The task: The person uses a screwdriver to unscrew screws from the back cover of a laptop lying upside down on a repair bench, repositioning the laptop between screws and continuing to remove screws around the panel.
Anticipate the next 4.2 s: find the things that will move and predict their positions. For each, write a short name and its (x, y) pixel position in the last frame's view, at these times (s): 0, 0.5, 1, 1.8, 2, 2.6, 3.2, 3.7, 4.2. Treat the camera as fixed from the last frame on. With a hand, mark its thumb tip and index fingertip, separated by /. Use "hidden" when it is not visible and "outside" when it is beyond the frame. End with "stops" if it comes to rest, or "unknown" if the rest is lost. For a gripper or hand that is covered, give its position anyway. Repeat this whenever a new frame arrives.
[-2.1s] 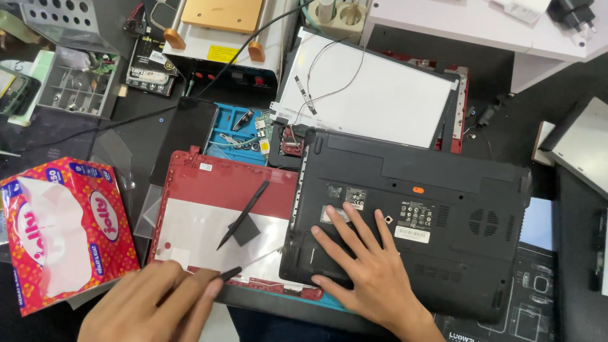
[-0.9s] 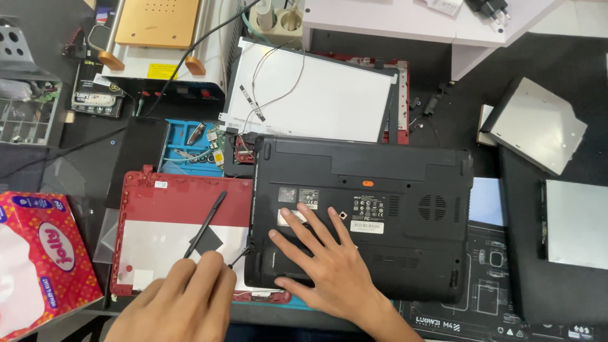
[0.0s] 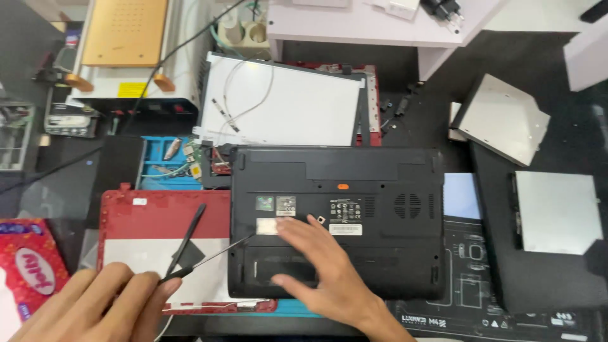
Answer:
black-handled screwdriver: (188, 271) (275, 252) (290, 250) (293, 253) stops
left hand: (163, 296)/(146, 287) (254, 254)/(247, 254) (274, 252)/(267, 252) (276, 246)/(268, 265) (276, 248)/(268, 267) (277, 248)/(269, 269) (277, 250)/(272, 269) stops
right hand: (272, 287)/(268, 235) (340, 256)/(341, 237) (350, 249)/(355, 235) (346, 251)/(349, 234) (346, 250)/(348, 236) (347, 251)/(347, 241) (352, 245)/(352, 230) (355, 240)/(356, 229) (361, 234)/(358, 230)

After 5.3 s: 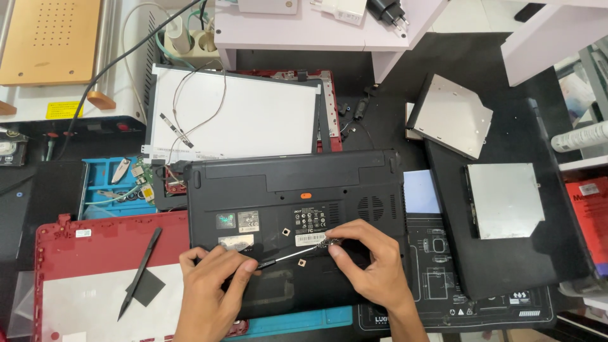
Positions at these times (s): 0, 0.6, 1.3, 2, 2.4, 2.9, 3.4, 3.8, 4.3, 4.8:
black-handled screwdriver: (272, 262) (272, 263) (269, 262) (269, 261) (268, 261) (283, 254) (357, 245) (404, 260) hidden hidden
left hand: (251, 262)/(252, 274) (252, 263)/(252, 273) (248, 259)/(250, 274) (248, 259)/(249, 273) (248, 262)/(248, 273) (268, 256)/(261, 254) (343, 251)/(334, 241) (390, 278)/(382, 253) (414, 302)/(402, 291) (460, 316)/(439, 297)
right hand: (334, 248)/(330, 236) (333, 247)/(332, 237) (334, 243)/(334, 230) (338, 241)/(338, 232) (341, 236)/(338, 230) (361, 242)/(364, 234) (404, 248)/(406, 241) (413, 252)/(420, 247) (420, 253)/(415, 247) (410, 250)/(412, 224)

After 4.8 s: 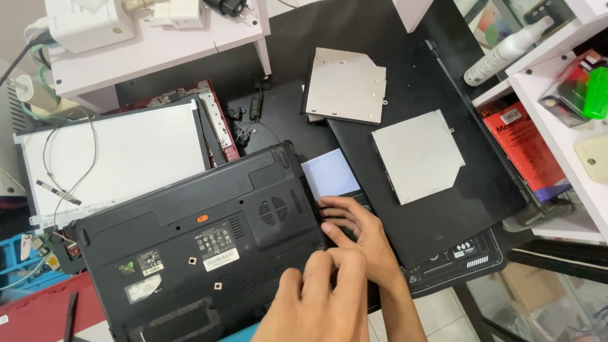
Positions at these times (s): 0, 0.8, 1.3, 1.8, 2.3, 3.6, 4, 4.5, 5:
black-handled screwdriver: hidden hidden (296, 250) (288, 249) (301, 243) (297, 277) hidden hidden hidden
left hand: (346, 282)/(323, 271) (335, 283)/(319, 247) (276, 280)/(269, 261) (259, 277)/(258, 262) (275, 270)/(260, 251) (272, 304)/(258, 301) (334, 341)/(314, 341) (378, 330)/(352, 331) (372, 318)/(348, 320)
right hand: (323, 226)/(322, 200) (326, 224)/(325, 202) (332, 228)/(328, 217) (323, 245)/(324, 234) (358, 226)/(355, 224) (333, 256)/(332, 249) (330, 228)/(328, 195) (325, 231)/(324, 199) (325, 230)/(323, 201)

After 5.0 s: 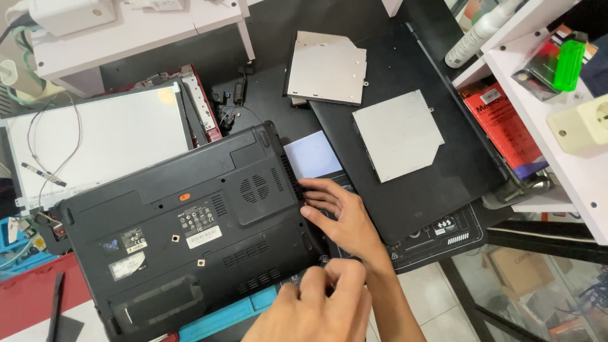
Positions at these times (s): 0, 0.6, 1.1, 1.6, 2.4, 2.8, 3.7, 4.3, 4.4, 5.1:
left hand: (345, 289)/(321, 292) (329, 284)/(308, 276) (350, 292)/(335, 275) (336, 291)/(312, 286) (196, 261)/(185, 251) (193, 251)/(177, 255) (214, 249)/(200, 243) stops
right hand: (303, 210)/(302, 182) (302, 210)/(301, 183) (304, 210)/(302, 182) (304, 211)/(302, 183) (315, 235)/(312, 218) (307, 228)/(307, 220) (298, 244)/(301, 221) (301, 234)/(301, 221) (301, 233)/(302, 221) (306, 225)/(300, 218)

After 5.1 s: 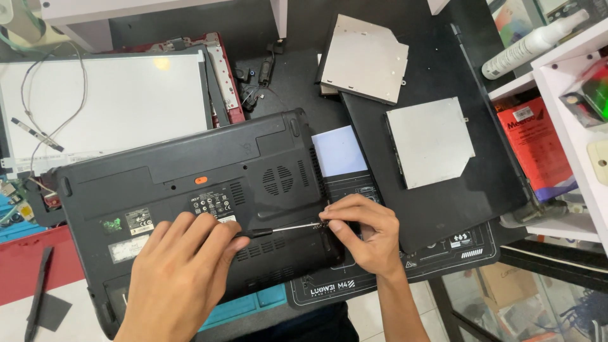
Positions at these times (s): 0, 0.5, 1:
black-handled screwdriver: (269, 231) (251, 227) (268, 228)
left hand: (242, 240)/(231, 230) (221, 236)/(210, 232) (241, 240)/(227, 231)
right hand: (331, 223)/(326, 215) (337, 208)/(334, 204) (346, 203)/(343, 199)

